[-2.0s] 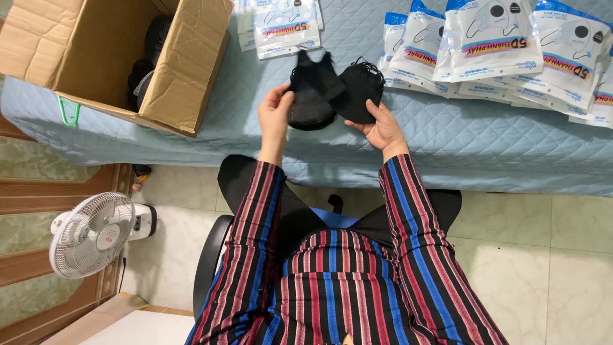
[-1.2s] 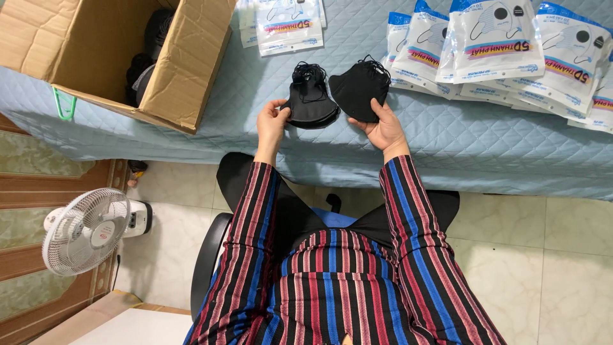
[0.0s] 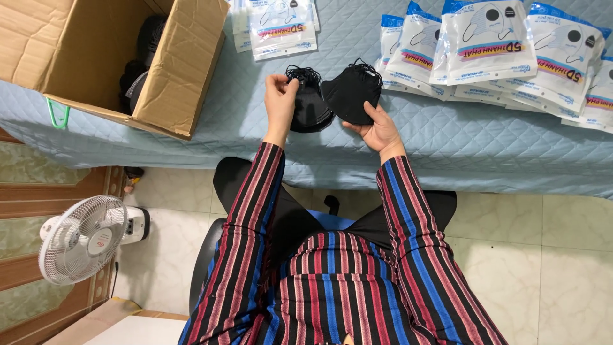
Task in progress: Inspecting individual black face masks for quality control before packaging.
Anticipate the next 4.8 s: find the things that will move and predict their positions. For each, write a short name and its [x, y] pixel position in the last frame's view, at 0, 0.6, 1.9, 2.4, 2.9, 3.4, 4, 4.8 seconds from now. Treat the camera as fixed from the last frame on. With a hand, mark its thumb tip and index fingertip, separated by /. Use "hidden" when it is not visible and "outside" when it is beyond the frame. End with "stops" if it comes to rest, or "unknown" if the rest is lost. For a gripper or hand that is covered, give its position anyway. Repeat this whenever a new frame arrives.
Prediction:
single black face mask: hidden hidden [348, 87] [301, 92] [304, 102] [305, 103] [313, 103] [313, 103]
left hand: [294, 81]/[286, 79] [321, 94]/[313, 74] [331, 98]/[329, 98] [281, 102]/[279, 97] [284, 111]/[279, 104] [285, 113]/[275, 104] [301, 85]/[299, 67] [324, 94]/[310, 71]

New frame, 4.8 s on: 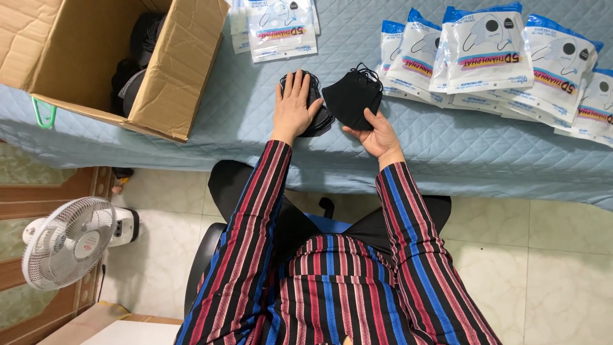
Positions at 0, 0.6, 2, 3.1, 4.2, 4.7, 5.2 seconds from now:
single black face mask: hidden hidden [300, 97] [304, 110] stops
left hand: [323, 98]/[309, 75] [308, 84]/[304, 68] [277, 104]/[274, 97] [310, 133]/[273, 86] [340, 119]/[320, 82] [339, 119]/[326, 84] [338, 114]/[324, 86]

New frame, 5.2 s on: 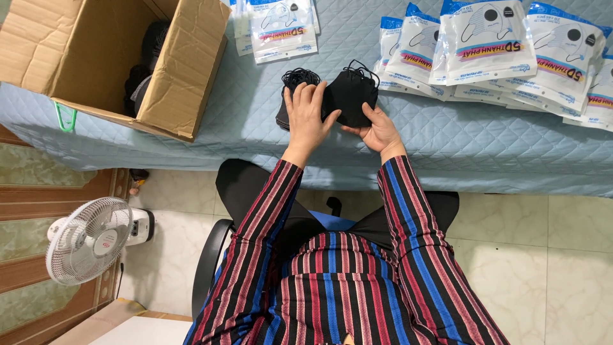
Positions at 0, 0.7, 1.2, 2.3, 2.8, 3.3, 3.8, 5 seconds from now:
single black face mask: hidden [345, 94] [294, 79] [292, 104] [292, 104] [292, 104] [292, 104] hidden
single black face mask: hidden hidden hidden hidden hidden hidden [341, 91] [293, 89]
left hand: [339, 110]/[324, 83] [328, 111]/[324, 87] [281, 94]/[274, 77] [286, 110]/[269, 94] [334, 112]/[323, 81] [337, 117]/[327, 88] [330, 104]/[324, 100] [274, 94]/[271, 90]
right hand: [363, 103]/[356, 93] [365, 102]/[357, 93] [370, 98]/[363, 89] [376, 92]/[356, 92] [373, 95]/[352, 94] [372, 95]/[351, 95] [372, 95]/[350, 95] [358, 104]/[357, 93]

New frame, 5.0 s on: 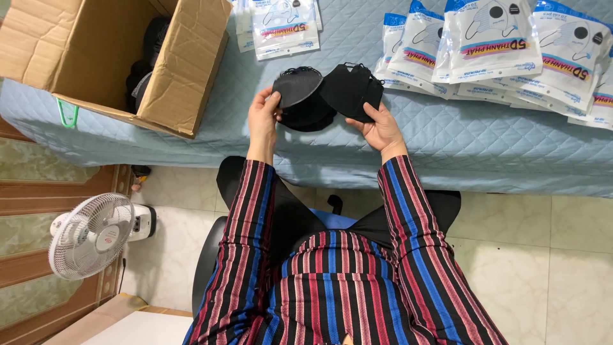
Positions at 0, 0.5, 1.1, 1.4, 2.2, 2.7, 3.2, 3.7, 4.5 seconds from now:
single black face mask: [298, 87] [302, 100] [305, 101] [305, 101] [305, 101] [305, 101] hidden hidden hidden
single black face mask: hidden hidden hidden hidden hidden [347, 96] [301, 75] [304, 99] [301, 100]
left hand: [278, 92]/[275, 88] [284, 106]/[282, 95] [315, 131]/[277, 80] [312, 128]/[279, 80] [328, 108]/[300, 71] [323, 100]/[323, 96] [281, 88]/[278, 78] [284, 108]/[281, 96] [313, 129]/[275, 81]
right hand: [363, 103]/[363, 92] [368, 102]/[367, 90] [366, 103]/[365, 91] [366, 104]/[364, 92] [363, 108]/[363, 95] [363, 109]/[361, 97] [375, 97]/[364, 90] [388, 90]/[364, 88] [382, 92]/[361, 91]

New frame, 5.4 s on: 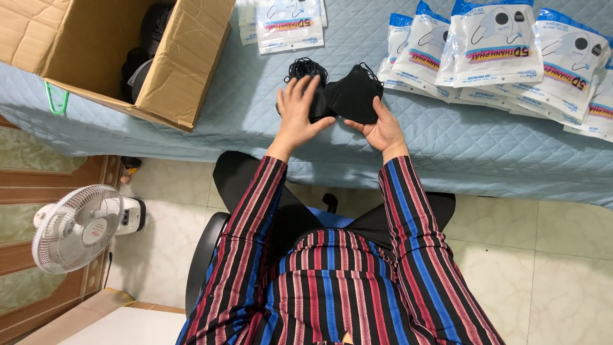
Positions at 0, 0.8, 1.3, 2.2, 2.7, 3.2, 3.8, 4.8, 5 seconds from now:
single black face mask: hidden [350, 94] [326, 82] [308, 94] [309, 98] [309, 98] [309, 98] [309, 98] hidden
single black face mask: hidden hidden hidden hidden hidden hidden hidden [326, 64] [305, 67]
left hand: [338, 120]/[318, 75] [334, 105]/[331, 96] [304, 90]/[304, 75] [284, 100]/[287, 86] [314, 122]/[277, 76] [310, 125]/[276, 78] [346, 110]/[323, 67] [293, 76]/[291, 68] [278, 79]/[273, 73]

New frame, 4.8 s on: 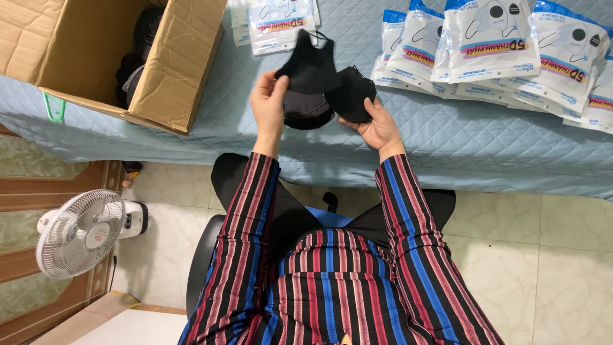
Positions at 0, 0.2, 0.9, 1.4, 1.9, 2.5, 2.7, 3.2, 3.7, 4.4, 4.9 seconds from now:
single black face mask: [308, 66] [290, 69] [300, 96] [296, 98] [296, 98] [296, 98] [296, 98] hidden hidden hidden hidden
single black face mask: hidden hidden hidden hidden hidden hidden [347, 90] [336, 86] [300, 79] [302, 97] [307, 98]
left hand: [285, 77]/[283, 69] [271, 80]/[266, 74] [285, 104]/[274, 89] [308, 124]/[275, 80] [330, 113]/[301, 71] [339, 109]/[323, 78] [336, 101]/[328, 90] [311, 91]/[311, 78] [279, 90]/[274, 79] [282, 106]/[277, 92] [309, 97]/[299, 81]

